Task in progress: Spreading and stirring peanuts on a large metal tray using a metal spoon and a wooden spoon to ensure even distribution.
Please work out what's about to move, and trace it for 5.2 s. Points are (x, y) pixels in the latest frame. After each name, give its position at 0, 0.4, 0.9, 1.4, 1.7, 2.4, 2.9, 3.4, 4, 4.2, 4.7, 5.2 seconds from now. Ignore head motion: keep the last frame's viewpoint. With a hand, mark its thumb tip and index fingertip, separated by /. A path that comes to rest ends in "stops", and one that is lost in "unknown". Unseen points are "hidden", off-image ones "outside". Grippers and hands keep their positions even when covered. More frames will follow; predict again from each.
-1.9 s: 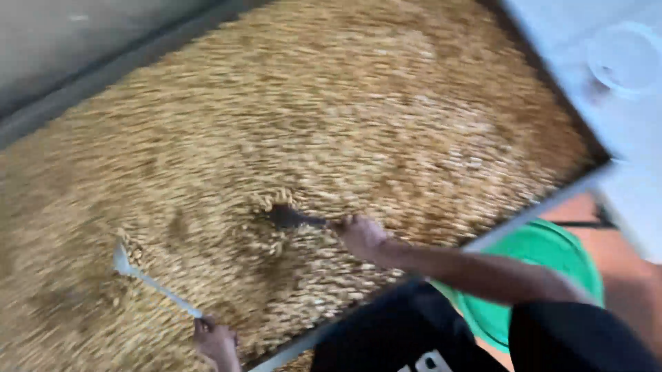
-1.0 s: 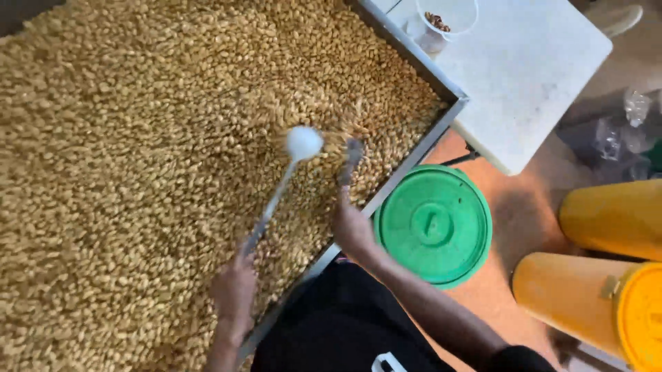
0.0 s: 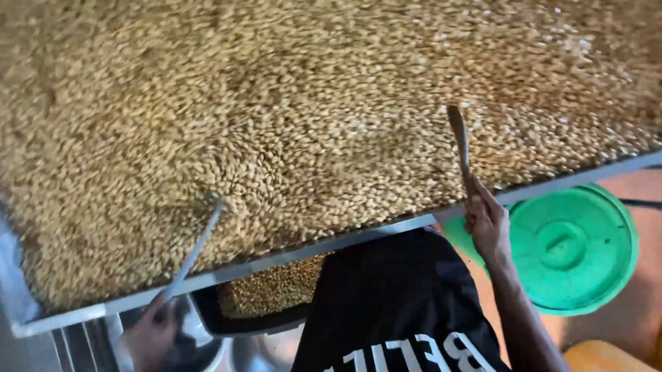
long metal spoon: (198, 248) (398, 137) (250, 208) (174, 252) (180, 250) (342, 206) (333, 211) (329, 217) (329, 214) (330, 213) (354, 181) outside
dark wooden spoon: (463, 155) (511, 137) (537, 163) (537, 142) (538, 139) (430, 202) (420, 213) (415, 207) (417, 211) (413, 208) (492, 187) (640, 164)
dark brown peanut: hidden hidden hidden hidden hidden hidden hidden hidden (375, 182) (371, 181) (409, 147) outside
left hand: (175, 302)/(165, 290) (353, 186)/(347, 187) (236, 279)/(228, 275) (216, 307)/(218, 308) (221, 302)/(222, 303) (298, 284)/(296, 281) (280, 290)/(276, 287) (279, 282)/(275, 291) (277, 278)/(276, 293) (277, 275)/(276, 290) (298, 242)/(309, 249) (604, 61)/(603, 70)
right hand: (476, 197)/(474, 178) (517, 184)/(514, 167) (544, 207)/(551, 187) (549, 185)/(561, 172) (548, 175)/(556, 164) (466, 232)/(466, 225) (448, 237)/(447, 232) (441, 231)/(442, 227) (441, 235)/(442, 230) (438, 233)/(439, 226) (510, 227)/(501, 227) (646, 203)/(629, 197)

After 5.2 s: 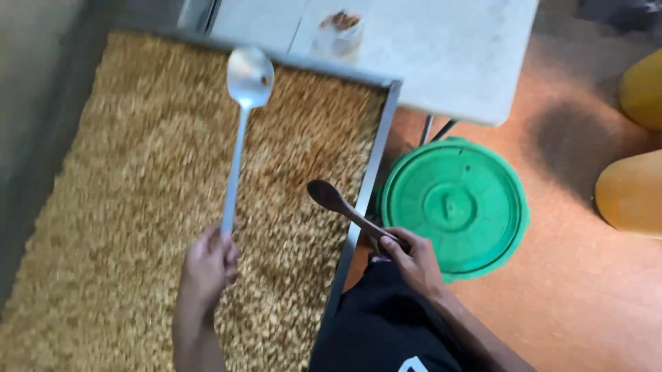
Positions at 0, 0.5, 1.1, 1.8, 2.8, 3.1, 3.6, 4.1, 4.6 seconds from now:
long metal spoon: (240, 139) (239, 29) (254, 222) hidden (257, 306) (282, 297) (279, 294) (277, 290) (273, 292)
dark wooden spoon: (353, 215) (371, 150) (321, 130) (306, 177) (330, 197) (325, 224) (317, 234) (313, 238) (320, 239)
left hand: (228, 235)/(241, 229) (247, 130)/(244, 122) (253, 293)/(241, 288) unknown
right hand: (383, 238)/(377, 236) (399, 168)/(394, 172) (338, 158)/(330, 139) (336, 201)/(325, 189) (355, 205)/(351, 195) (354, 226)/(350, 220) (341, 238)/(336, 232) (335, 242)/(327, 234) (345, 244)/(335, 236)

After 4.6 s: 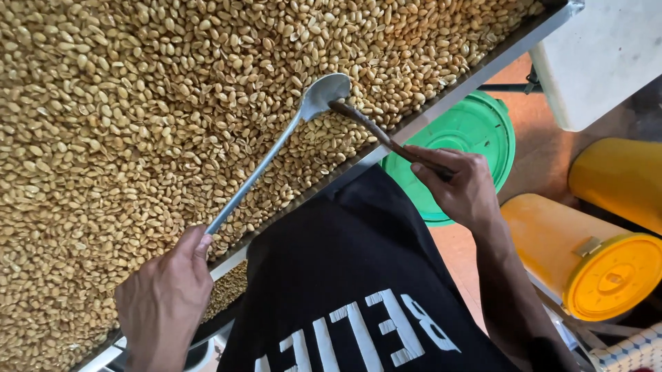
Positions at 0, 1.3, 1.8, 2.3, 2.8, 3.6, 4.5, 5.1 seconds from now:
long metal spoon: (273, 153) (272, 154) (242, 151) (244, 152) (238, 168) (253, 155) (253, 154) outside
dark wooden spoon: (384, 138) (383, 137) (384, 129) (370, 124) (397, 141) (378, 141) (374, 129) (465, 100)
dark brown peanut: hidden hidden (291, 97) (293, 98) (299, 97) (309, 107) (312, 106) outside
left hand: (203, 247)/(197, 234) (198, 239)/(202, 232) (183, 263)/(186, 252) (187, 267)/(193, 255) (178, 283)/(203, 277) (186, 255)/(188, 249) (189, 250)/(192, 239) (263, 52)/(275, 61)
right hand: (413, 165)/(406, 148) (415, 169)/(406, 150) (409, 168)/(403, 145) (402, 162)/(396, 141) (441, 161)/(428, 150) (414, 155)/(399, 149) (407, 151)/(393, 140) (488, 152)/(475, 135)

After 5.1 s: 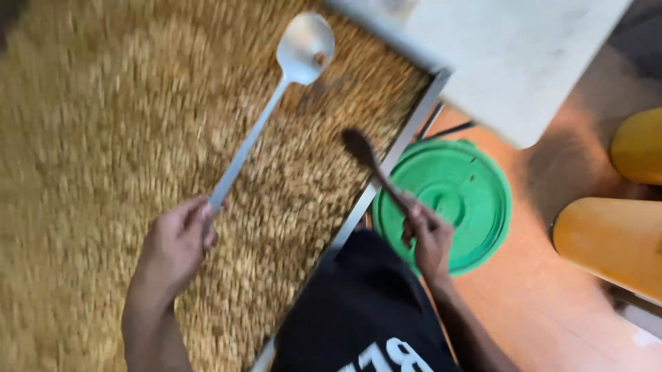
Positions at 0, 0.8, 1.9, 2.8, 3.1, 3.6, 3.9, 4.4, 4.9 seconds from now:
long metal spoon: (265, 116) (265, 19) (228, 99) outside outside outside outside outside (280, 185)
dark wooden spoon: (381, 176) (405, 133) (418, 106) (397, 106) (394, 104) (389, 101) (388, 100) (381, 108) (411, 88)
left hand: (207, 210)/(223, 209) (231, 108)/(222, 94) (242, 208)/(236, 190) (347, 11)/(337, 5) (336, 8)/(334, 9) (347, 5)/(344, 7) (340, 4)/outside (249, 105)/(240, 90) (254, 272)/(248, 254)
right hand: (414, 209)/(405, 196) (431, 162)/(421, 150) (432, 126)/(427, 114) (406, 136)/(405, 119) (405, 138)/(404, 121) (402, 135)/(399, 119) (402, 135)/(399, 118) (398, 142)/(394, 141) (430, 119)/(429, 103)

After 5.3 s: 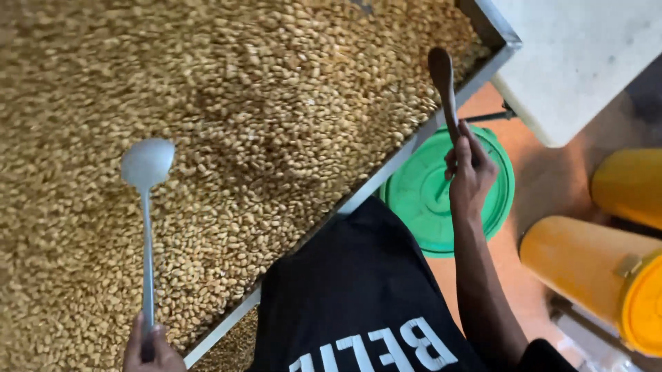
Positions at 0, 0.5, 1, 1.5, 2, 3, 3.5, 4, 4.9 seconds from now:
long metal spoon: (147, 229) (261, 157) (280, 165) (179, 159) (190, 187) (155, 211) (258, 162) (98, 282) (129, 204)
dark wooden spoon: (450, 112) (400, 149) (398, 162) (397, 139) (413, 103) (381, 92) (370, 65) (373, 82) (335, 142)
left hand: (159, 321)/(144, 313) (218, 234)/(215, 221) (215, 229)/(211, 216) (172, 262)/(157, 247) (188, 281)/(175, 275) (217, 281)/(217, 274) (280, 262)/(279, 250) (162, 352)/(164, 342) (159, 244)/(159, 235)
right hand: (465, 137)/(463, 123) (417, 185)/(418, 169) (412, 202)/(412, 183) (415, 175)/(413, 158) (431, 133)/(429, 118) (411, 98)/(400, 91) (398, 77)/(390, 64) (403, 102)/(394, 88) (340, 170)/(341, 179)

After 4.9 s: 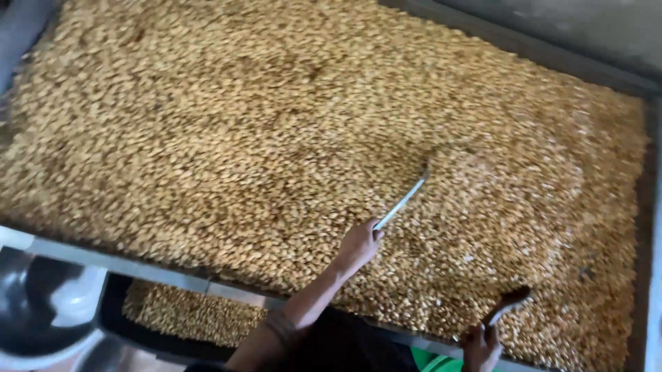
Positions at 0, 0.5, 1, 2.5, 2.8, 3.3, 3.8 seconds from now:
long metal spoon: (403, 200) (242, 125) (63, 202) (100, 224) (67, 209) (399, 156) (436, 226)
dark wooden spoon: (502, 309) (501, 316) (500, 325) (496, 341) (500, 322) (494, 340) (504, 352)
left hand: (382, 232)/(380, 226) (218, 185)/(222, 181) outside (2, 286)/outside (1, 272)/outside (369, 147)/(356, 155) (383, 216)/(385, 208)

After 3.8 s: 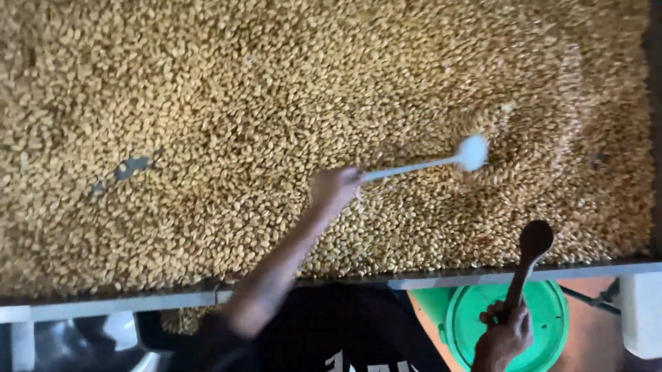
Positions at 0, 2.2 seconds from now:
long metal spoon: (424, 165) (152, 20)
left hand: (366, 173)/(366, 163) (89, 67)/(96, 80)

